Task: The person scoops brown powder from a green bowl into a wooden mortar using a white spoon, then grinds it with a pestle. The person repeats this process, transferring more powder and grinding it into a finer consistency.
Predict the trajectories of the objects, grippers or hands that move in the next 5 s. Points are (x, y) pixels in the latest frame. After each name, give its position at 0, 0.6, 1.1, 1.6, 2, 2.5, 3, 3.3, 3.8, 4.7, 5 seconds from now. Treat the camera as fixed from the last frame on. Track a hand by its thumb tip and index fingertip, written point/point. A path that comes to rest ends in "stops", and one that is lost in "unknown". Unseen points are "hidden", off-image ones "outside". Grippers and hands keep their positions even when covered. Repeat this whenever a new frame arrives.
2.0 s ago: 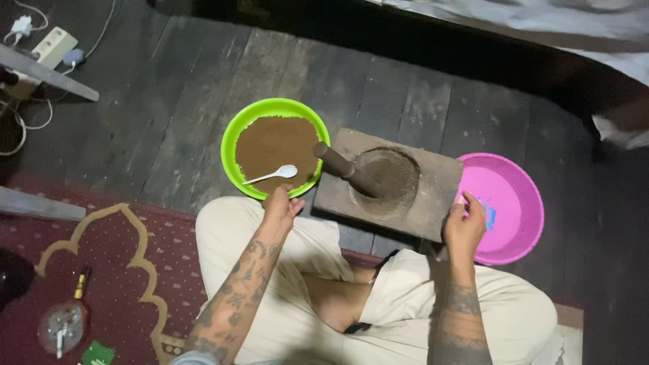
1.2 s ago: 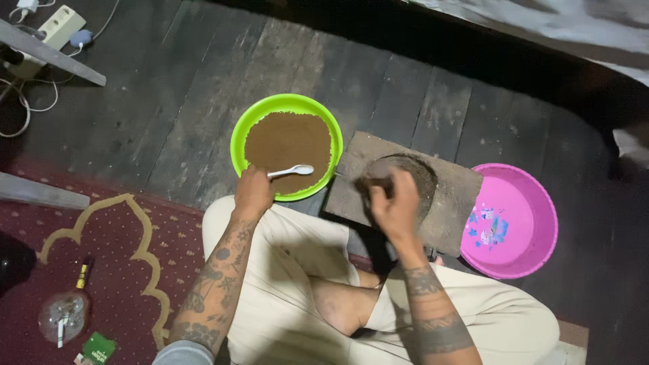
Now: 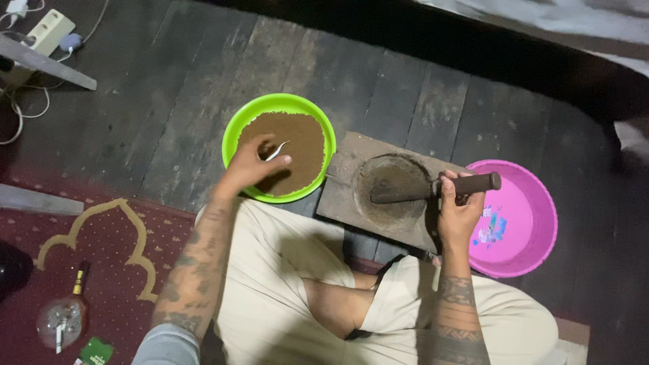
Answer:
white plastic spoon: (276, 152) (273, 155) (276, 150) (280, 157) (281, 157) (278, 156) (283, 156) (336, 170) (373, 183) (293, 151) (285, 165)
dark wooden pestle: (436, 189) (436, 191) (436, 189) (438, 189) (437, 189) (432, 188) (432, 187) (433, 187) (430, 187) (436, 203) (439, 205)
left hand: (287, 164)/(273, 145) (269, 163)/(259, 170) (271, 159)/(267, 167) (275, 163)/(278, 167) (274, 165)/(277, 167) (272, 163)/(274, 162) (274, 165)/(278, 165) (321, 181)/(329, 179) (368, 192)/(364, 194) (282, 160)/(284, 157) (275, 165)/(274, 174)
right hand: (449, 181)/(463, 175) (447, 185)/(461, 177) (450, 184)/(464, 178) (450, 184)/(465, 176) (451, 183)/(465, 177) (449, 182)/(462, 175) (451, 181)/(464, 174) (449, 182)/(462, 175) (449, 182)/(460, 177) (461, 189)/(460, 198) (463, 189)/(461, 198)

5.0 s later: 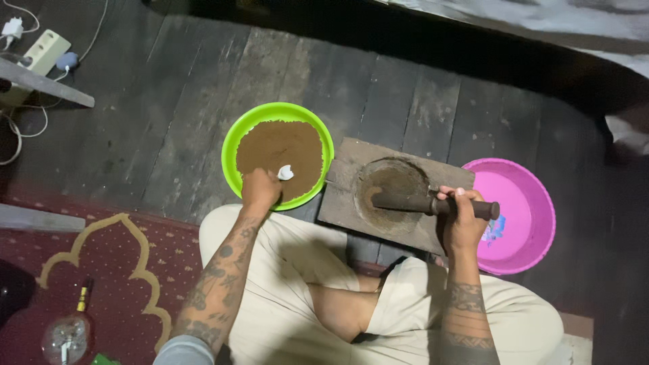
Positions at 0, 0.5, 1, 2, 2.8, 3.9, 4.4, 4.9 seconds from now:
white plastic spoon: (282, 174) (291, 172) (283, 166) (364, 188) (272, 174) (278, 167) (291, 166) (380, 194)
left hand: (272, 175)/(271, 184) (287, 176)/(287, 177) (276, 173)/(277, 171) (355, 193)/(358, 191) (264, 176)/(259, 182) (273, 172)/(275, 173) (278, 176)/(284, 173) (370, 202)/(371, 202)

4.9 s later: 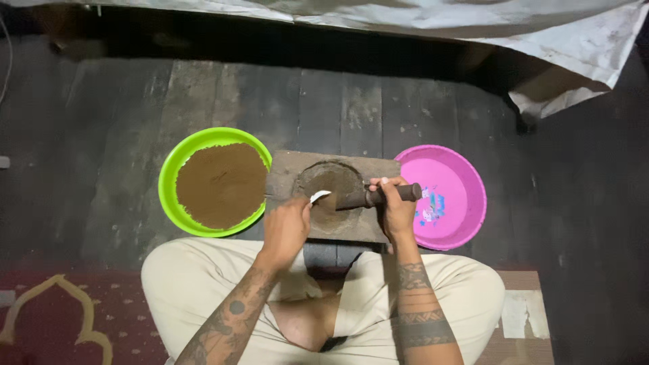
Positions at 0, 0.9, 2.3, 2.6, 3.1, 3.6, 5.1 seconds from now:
white plastic spoon: (315, 197) (225, 207) (213, 191) (225, 188) (321, 198) (215, 188) (213, 189)
left hand: (307, 206)/(310, 206) (216, 206)/(216, 213) (204, 197)/(207, 196) (214, 197)/(220, 192) (313, 209)/(314, 211) (204, 199)/(210, 201) (203, 198)/(206, 197)

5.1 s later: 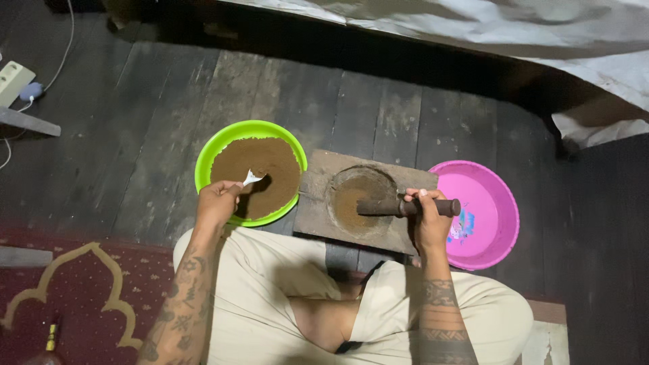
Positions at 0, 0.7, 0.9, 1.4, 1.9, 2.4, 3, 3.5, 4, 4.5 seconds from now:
white plastic spoon: (248, 179) (342, 197) (314, 180) (249, 193) (260, 186) (250, 183) (271, 184) (347, 195) (351, 195) (350, 189)
dark wooden pestle: (408, 207) (410, 207) (409, 208) (409, 208) (410, 208) (409, 208) (408, 207) (411, 207) (414, 219) (374, 226)
left hand: (239, 186)/(241, 186) (333, 204)/(334, 203) (304, 189)/(306, 188) (242, 196)/(237, 199) (256, 188)/(258, 189) (245, 186)/(246, 187) (262, 191)/(265, 188) (342, 204)/(336, 207) (343, 204)/(338, 204) (337, 197)/(340, 192)
right hand: (421, 190)/(420, 197) (420, 189)/(419, 196) (420, 191)/(421, 197) (420, 189)/(421, 197) (422, 190)/(422, 197) (420, 189)/(420, 197) (419, 189)/(420, 196) (417, 188)/(416, 197) (418, 204)/(420, 226) (361, 216)/(360, 206)

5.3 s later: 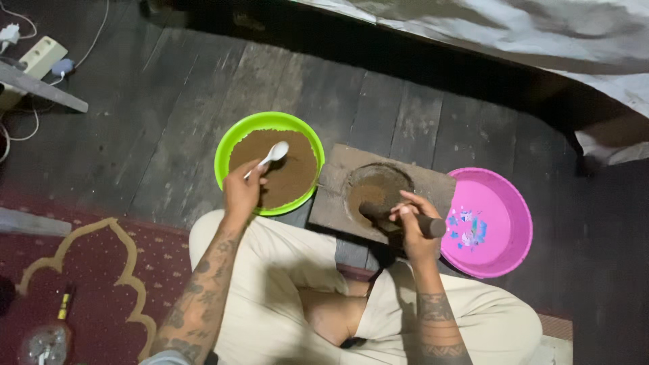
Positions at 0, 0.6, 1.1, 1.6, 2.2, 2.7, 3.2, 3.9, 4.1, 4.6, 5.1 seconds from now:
white plastic spoon: (268, 158) (280, 177) (283, 174) (280, 170) (277, 163) (364, 187) (382, 183) (381, 178) (409, 185) (411, 203) (399, 211)
dark wooden pestle: (402, 218) (420, 214) (421, 214) (422, 213) (420, 213) (422, 213) (410, 214) (387, 210) (383, 214) (388, 224) (353, 217)
left hand: (263, 167)/(262, 160) (273, 182)/(267, 188) (279, 180)/(281, 182) (275, 177)/(277, 177) (269, 172)/(272, 171) (354, 195)/(354, 194) (371, 188)/(375, 183) (397, 224)/(392, 202) (399, 222)/(392, 206) (406, 215)/(389, 232) (371, 210)/(363, 226)
right hand: (404, 207)/(402, 192) (441, 202)/(436, 194) (442, 203)/(437, 196) (443, 202)/(438, 195) (442, 200)/(436, 193) (440, 200)/(436, 192) (399, 209)/(395, 199) (363, 223)/(378, 188) (397, 218)/(410, 174) (410, 201)/(417, 186) (402, 205)/(404, 211)

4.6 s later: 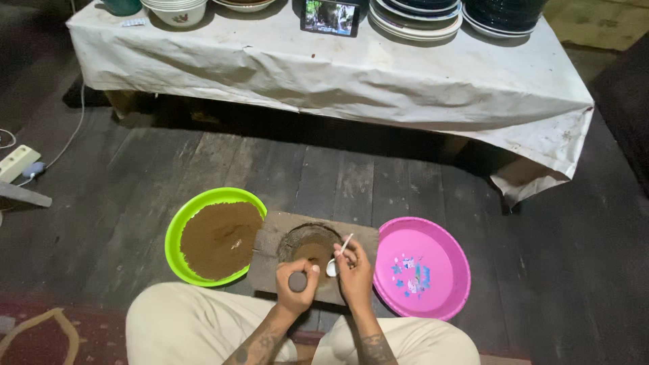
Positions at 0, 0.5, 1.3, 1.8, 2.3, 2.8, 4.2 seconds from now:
white plastic spoon: (339, 255) (330, 264) (326, 263) (326, 262) (323, 253) stops
dark wooden pestle: (301, 276) (271, 273) (286, 245) (278, 264) (275, 265) (272, 264) (283, 277)
left hand: (317, 265)/(304, 284) (287, 265)/(282, 281) (297, 227)/(297, 244) (292, 252)/(288, 270) (290, 252)/(286, 268) (285, 253)/(281, 271) (295, 267)/(293, 286)
right hand: (337, 253)/(343, 238) (332, 258)/(335, 264) (331, 255)/(335, 255) (328, 253)/(330, 252) (330, 248)/(336, 250) (336, 246)/(335, 246) (335, 248)/(330, 248)

